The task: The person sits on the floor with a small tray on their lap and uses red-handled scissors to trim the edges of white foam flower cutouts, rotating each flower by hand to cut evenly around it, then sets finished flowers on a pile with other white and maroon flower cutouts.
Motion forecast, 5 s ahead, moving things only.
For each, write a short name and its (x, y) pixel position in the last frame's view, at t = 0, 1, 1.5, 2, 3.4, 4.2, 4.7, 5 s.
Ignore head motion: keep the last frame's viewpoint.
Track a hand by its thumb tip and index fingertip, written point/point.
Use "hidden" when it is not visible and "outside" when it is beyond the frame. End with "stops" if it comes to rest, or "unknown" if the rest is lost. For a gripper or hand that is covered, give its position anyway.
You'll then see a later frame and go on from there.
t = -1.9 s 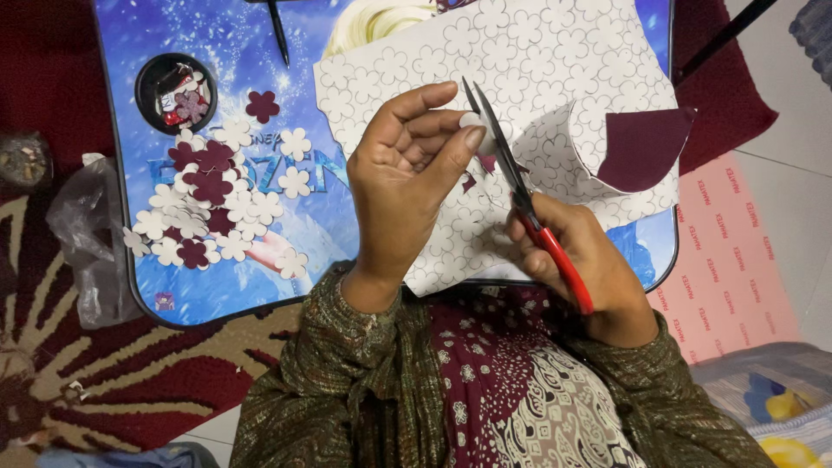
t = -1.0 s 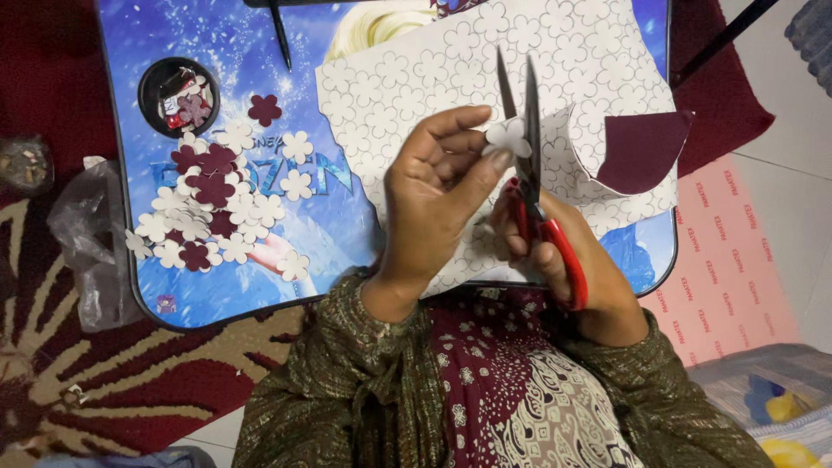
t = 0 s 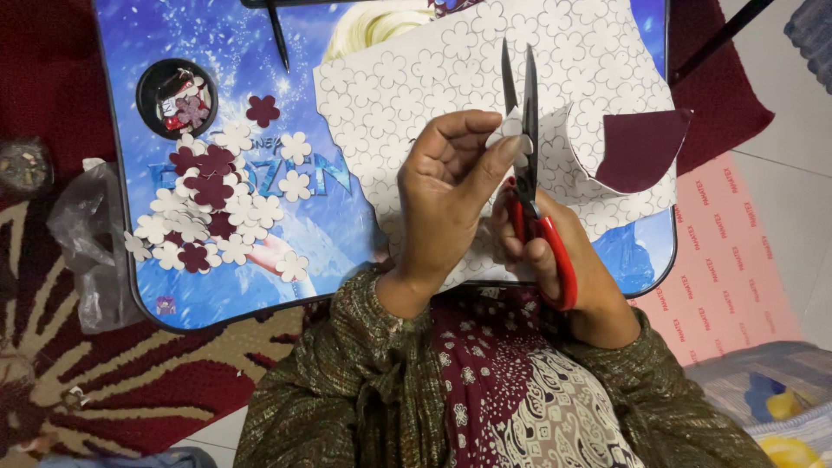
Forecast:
red-handled scissors: (526, 190) (534, 195) (530, 199) (527, 204) (531, 200) (524, 209) stops
white foam flower cutout: (510, 135) (512, 146) (499, 147) (486, 146) (491, 146) (478, 137) (470, 134) (476, 131)
left hand: (508, 149)/(497, 123) (504, 159)/(497, 124) (488, 152)/(477, 117) (472, 140)/(459, 106) (501, 161)/(487, 113) (478, 149)/(457, 101) (465, 135)/(441, 95) (467, 137)/(446, 96)
right hand: (534, 250)/(501, 225) (559, 253)/(506, 233) (557, 252)/(513, 240) (551, 258)/(523, 250) (549, 259)/(511, 235) (543, 265)/(522, 248) (531, 268)/(525, 250) (532, 267)/(520, 248)

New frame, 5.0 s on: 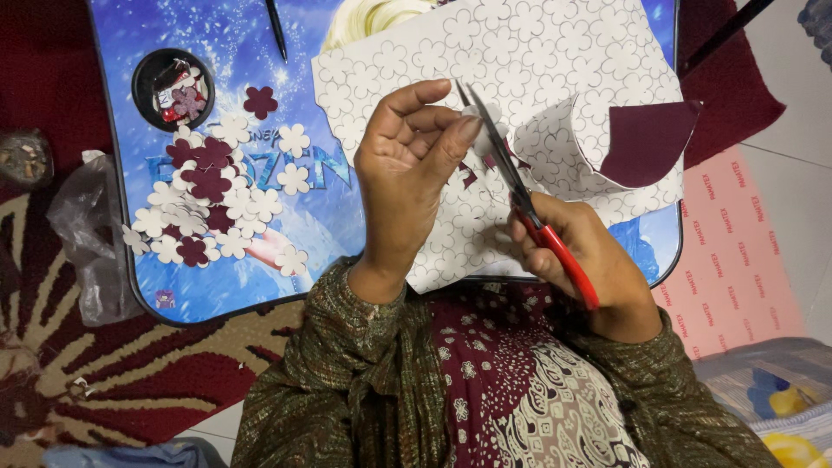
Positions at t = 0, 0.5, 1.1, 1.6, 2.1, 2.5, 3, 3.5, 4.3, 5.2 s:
red-handled scissors: (523, 203) (529, 194) (529, 187) (531, 190) (535, 193) (534, 196) (530, 197) (540, 175) (539, 177) (530, 189)
white foam flower cutout: (478, 124) (502, 136) (511, 140) (517, 152) (518, 159) (510, 157) (502, 153) (482, 130) (478, 123) (487, 125)
left hand: (469, 130)/(447, 87) (499, 150)/(488, 120) (506, 157)/(503, 153) (509, 159)/(506, 129) (509, 165)/(506, 138) (501, 163)/(498, 142) (491, 156)/(490, 134) (457, 127)/(466, 100) (483, 133)/(466, 92) (489, 143)/(471, 109)
right hand: (534, 263)/(522, 243) (546, 256)/(502, 228) (541, 248)/(506, 231) (548, 259)/(503, 223) (550, 258)/(520, 234) (550, 254)/(516, 234) (540, 253)/(521, 233) (559, 222)/(522, 224) (567, 228)/(521, 218) (540, 254)/(511, 224)

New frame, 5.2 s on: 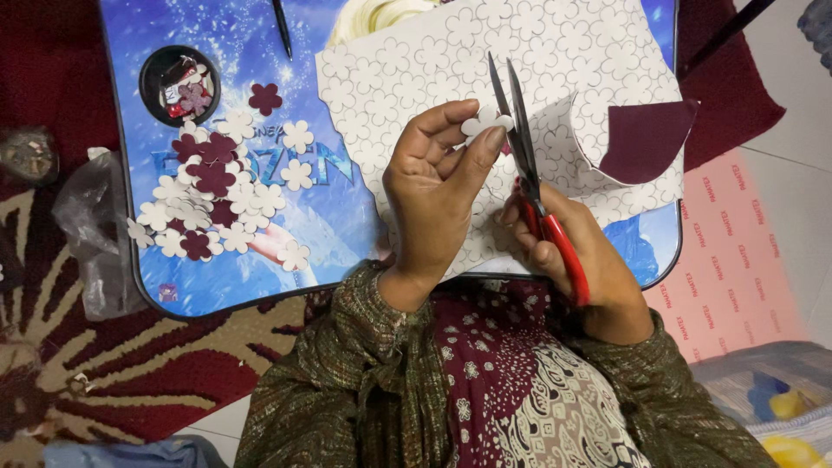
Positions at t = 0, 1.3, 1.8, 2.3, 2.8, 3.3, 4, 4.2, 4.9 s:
red-handled scissors: (530, 187) (537, 164) (551, 155) (553, 157) (545, 165) (538, 180) (527, 196) stops
white foam flower cutout: (487, 124) (469, 117) (454, 108) (384, 128) (318, 146) stops
rough-cut white and maroon foam flower piece: (504, 147) (504, 147) (504, 147) (504, 147) (494, 149) (469, 80) (492, 97) (483, 99) (512, 119)
left hand: (489, 140)/(472, 108) (451, 123)/(455, 100) (394, 115)/(440, 85) (386, 132)/(368, 104) (487, 142)/(486, 121) (452, 92)/(443, 65) (476, 128)/(471, 95) (478, 136)/(466, 91) (508, 158)/(495, 114)
right hand: (540, 250)/(511, 222) (558, 206)/(517, 226) (589, 180)/(517, 203) (584, 188)/(518, 204) (552, 190)/(514, 213) (552, 221)/(509, 218) (531, 256)/(491, 218) (531, 253)/(494, 216) (526, 251)/(498, 219)

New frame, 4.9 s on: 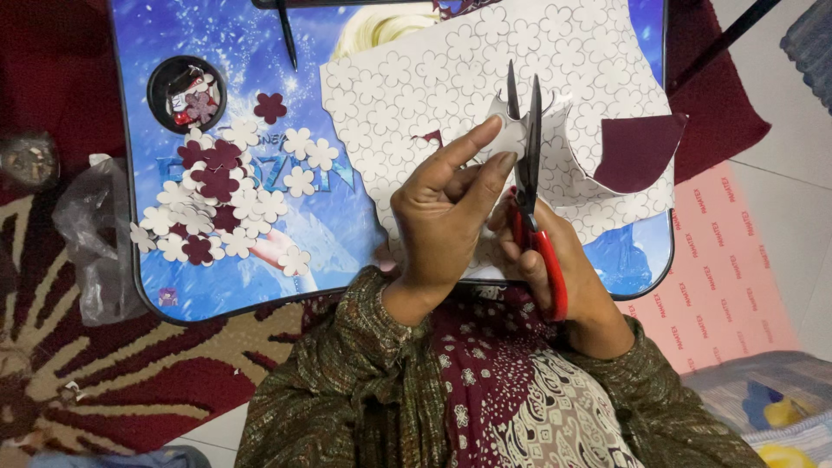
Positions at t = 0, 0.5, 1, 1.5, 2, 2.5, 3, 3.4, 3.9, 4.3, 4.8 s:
red-handled scissors: (526, 200) (527, 203) (523, 208) (520, 213) (519, 212) (517, 214) (526, 204) (529, 204) stops
rough-cut white and maroon foam flower piece: (511, 127) (513, 131) (499, 135) (488, 137) (483, 138) (480, 137) (504, 144) (511, 156) (511, 157) (509, 158) (514, 167)
left hand: (506, 167)/(493, 125) (503, 165)/(494, 131) (491, 165)/(485, 126) (488, 161)/(483, 128) (483, 157)/(474, 114) (473, 149)/(466, 105) (500, 165)/(486, 118) (510, 176)/(508, 153) (516, 179)/(512, 170) (509, 160)/(508, 143) (516, 168)/(512, 152)
right hand: (524, 256)/(496, 226) (533, 261)/(507, 243) (541, 260)/(503, 246) (542, 263)/(504, 253) (535, 262)/(506, 253) (534, 259)/(508, 256) (541, 256)/(496, 228) (554, 258)/(496, 233) (542, 253)/(500, 233) (539, 260)/(498, 236) (553, 265)/(500, 235)

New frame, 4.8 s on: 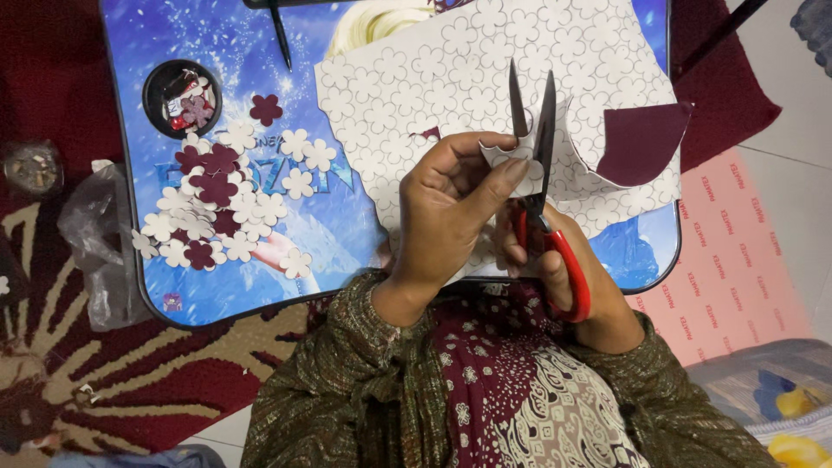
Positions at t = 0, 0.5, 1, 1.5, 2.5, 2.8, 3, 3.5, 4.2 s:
red-handled scissors: (534, 204) (531, 205) (524, 209) (523, 207) (560, 198) (558, 198) (556, 198) (546, 202) (539, 200)
rough-cut white and maroon foam flower piece: (514, 164) (503, 158) (486, 138) (479, 134) (530, 129) (525, 124) (520, 122) (508, 121) (506, 126)
left hand: (516, 164)/(513, 147) (499, 161)/(490, 138) (481, 150)/(472, 121) (480, 151)/(467, 116) (534, 147)/(520, 98) (526, 141)/(513, 93) (519, 138)/(506, 93) (507, 129)/(490, 86) (501, 134)/(488, 96)
right hand: (556, 262)/(503, 232) (557, 260)/(503, 233) (543, 261)/(508, 246) (538, 257)/(512, 248) (591, 247)/(527, 221) (586, 245)/(530, 231) (581, 246)/(528, 229) (567, 249)/(535, 241) (551, 253)/(520, 238)

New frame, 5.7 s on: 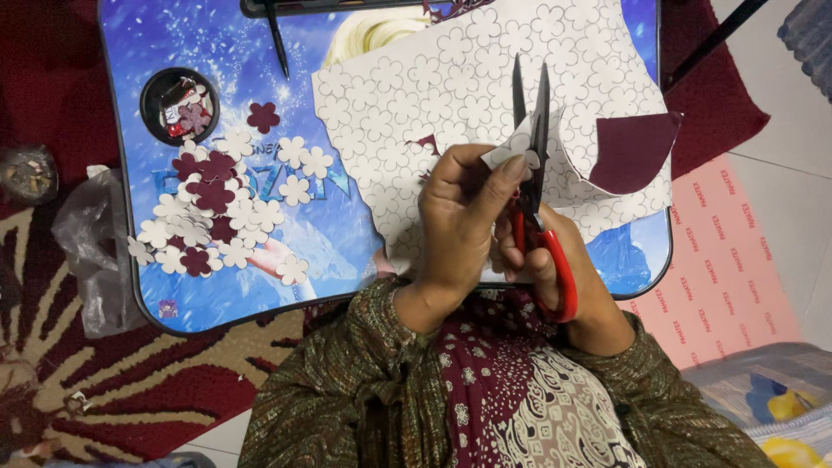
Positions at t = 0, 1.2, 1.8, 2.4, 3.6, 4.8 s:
rough-cut white and maroon foam flower piece: (515, 152) (507, 164) (487, 152) (489, 144) (489, 142) (507, 155)
left hand: (514, 162)/(511, 161) (498, 168)/(490, 136) (476, 151)/(464, 118) (499, 158)/(484, 117) (491, 156)/(478, 115) (502, 168)/(494, 137)
right hand: (544, 264)/(504, 241) (562, 261)/(506, 236) (555, 265)/(520, 254) (549, 268)/(504, 234) (545, 265)/(523, 252) (550, 268)/(509, 243)

